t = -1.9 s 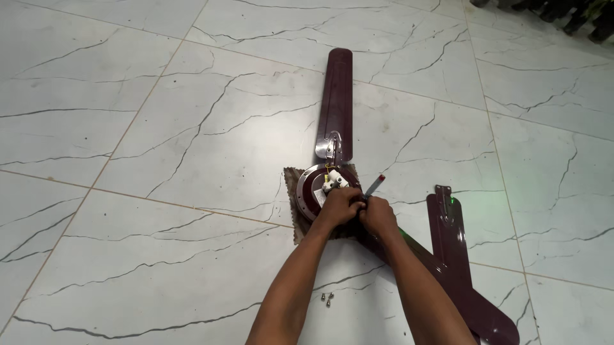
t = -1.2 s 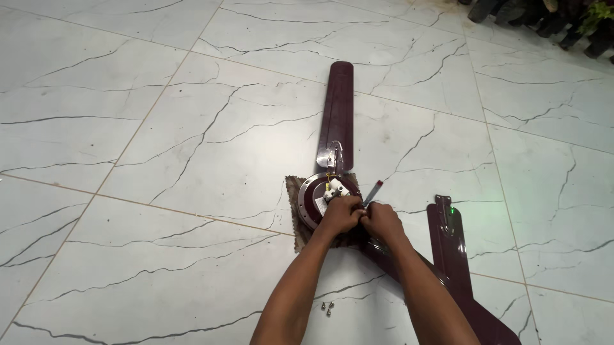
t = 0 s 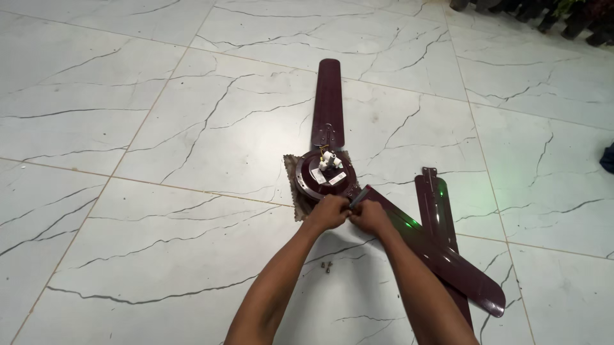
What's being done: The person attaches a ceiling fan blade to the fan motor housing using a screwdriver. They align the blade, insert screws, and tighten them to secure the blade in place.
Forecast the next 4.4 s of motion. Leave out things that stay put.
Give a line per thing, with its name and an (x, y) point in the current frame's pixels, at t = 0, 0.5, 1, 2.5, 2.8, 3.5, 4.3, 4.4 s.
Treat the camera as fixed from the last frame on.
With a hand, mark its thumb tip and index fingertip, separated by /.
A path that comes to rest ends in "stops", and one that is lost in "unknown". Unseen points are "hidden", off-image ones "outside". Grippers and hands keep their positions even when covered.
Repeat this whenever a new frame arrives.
grey screwdriver with red cap: (358, 198) (343, 226) (340, 233) (369, 191) (368, 187) (366, 191) (408, 182) (413, 182)
maroon fan blade: (434, 251) (434, 251) (434, 251) (442, 245) (442, 242) (442, 242) (473, 258) (478, 258)
left hand: (349, 213)/(348, 210) (335, 239)/(334, 236) (329, 252)/(326, 246) (367, 211)/(366, 229) (369, 216)/(362, 222) (368, 213)/(366, 208) (401, 206)/(392, 196) (407, 204)/(397, 192)
right hand: (350, 218)/(354, 213) (338, 246)/(343, 244) (333, 253)/(336, 251) (375, 199)/(377, 188) (376, 198)/(375, 184) (370, 201)/(368, 185) (408, 198)/(414, 179) (418, 194)/(422, 177)

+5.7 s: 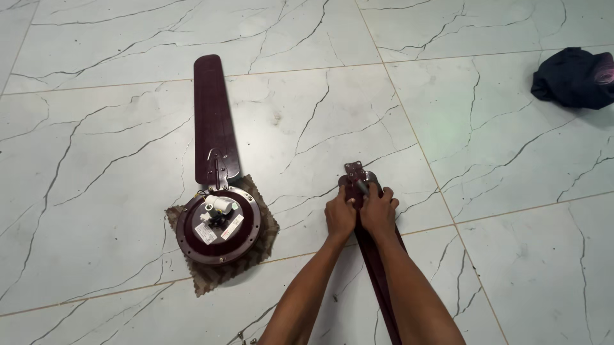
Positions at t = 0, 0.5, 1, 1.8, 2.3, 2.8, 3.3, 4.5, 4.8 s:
grey screwdriver with red cap: (363, 188) (362, 180) (353, 186) (242, 219) (231, 235) (216, 249) (205, 240) (204, 239) (202, 234)
maroon fan blade: (382, 268) (378, 267) (381, 275) (365, 300) stops
maroon fan blade: (214, 121) (214, 121) (214, 121) (214, 121) (214, 121) (262, 117) (332, 165) (346, 207) (354, 245)
round maroon fan motor housing: (219, 225) (219, 225) (219, 225) (219, 225) (225, 215) (225, 215) (222, 211) stops
left hand: (351, 201)/(343, 187) (351, 196)/(342, 185) (346, 203)/(344, 186) (241, 249)/(234, 231) (234, 269)/(230, 247) (223, 263)/(221, 253) (215, 255)/(210, 234) (207, 254)/(210, 240) (200, 250)/(205, 236)
right hand: (366, 199)/(371, 184) (362, 192)/(368, 179) (354, 198)/(360, 182) (247, 235)/(251, 214) (240, 245)/(244, 236) (225, 263)/(229, 255) (217, 256)/(218, 246) (207, 255)/(213, 234) (202, 252)/(213, 238)

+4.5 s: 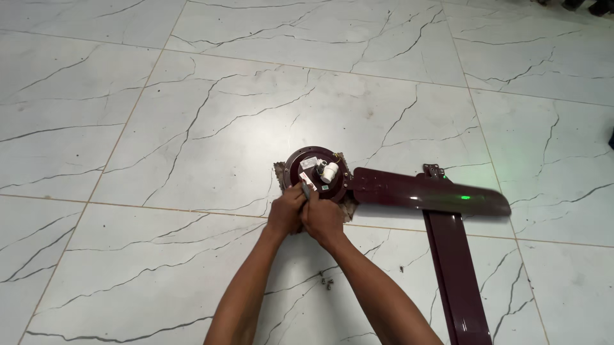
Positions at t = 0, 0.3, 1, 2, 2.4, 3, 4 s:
grey screwdriver with red cap: (307, 191) (305, 187) (314, 182) (362, 187) (364, 188) (361, 188) (358, 186)
maroon fan blade: (430, 193) (433, 225) (429, 261) (435, 269) stops
left hand: (306, 204)/(310, 193) (300, 200)/(307, 189) (309, 195)/(313, 184) (335, 199)/(341, 182) (339, 203)/(342, 181) (341, 208)/(343, 184) (342, 208)/(344, 184)
right hand: (308, 203)/(313, 189) (304, 200)/(311, 193) (314, 195)/(318, 191) (354, 185)/(356, 184) stops

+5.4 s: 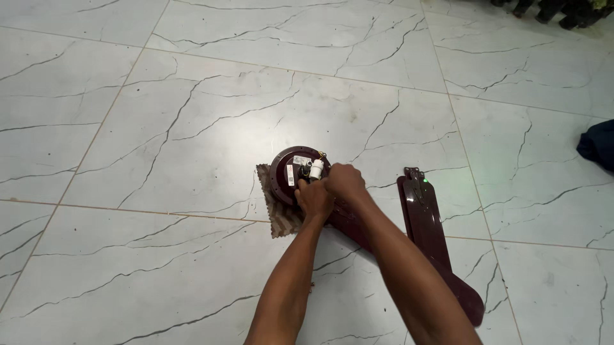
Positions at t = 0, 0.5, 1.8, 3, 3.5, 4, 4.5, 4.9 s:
right hand: (326, 182)/(335, 181) (327, 180)/(331, 179) (336, 193)/(333, 189) (332, 189)/(333, 181) (332, 184)/(332, 182) (333, 186)/(339, 177) (328, 179)/(330, 176) (330, 175)/(342, 175)

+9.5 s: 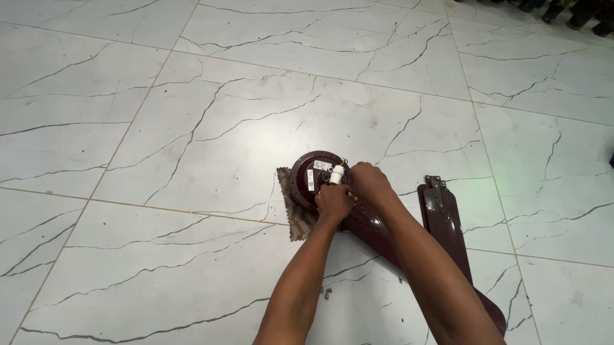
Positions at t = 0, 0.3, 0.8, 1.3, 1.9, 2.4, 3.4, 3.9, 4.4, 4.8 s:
grey screwdriver with red cap: hidden hidden (351, 179) (349, 184) (353, 190) (352, 191) (352, 192) (354, 197) (341, 214) (334, 238)
left hand: (351, 194)/(350, 192) (351, 194)/(351, 192) (349, 198)/(349, 194) (345, 196)/(349, 194) (351, 194)/(345, 192) (347, 196)/(345, 192) (343, 204)/(345, 198) (345, 210)/(346, 202) (334, 229)/(340, 224) (326, 250)/(329, 249)
right hand: (353, 190)/(355, 182) (359, 188)/(355, 181) (352, 179)/(353, 172) (348, 189)/(354, 179) (352, 196)/(355, 192) (350, 197)/(354, 188) (351, 198)/(353, 190) (353, 202)/(354, 193) (340, 226)/(343, 215) (330, 253)/(337, 241)

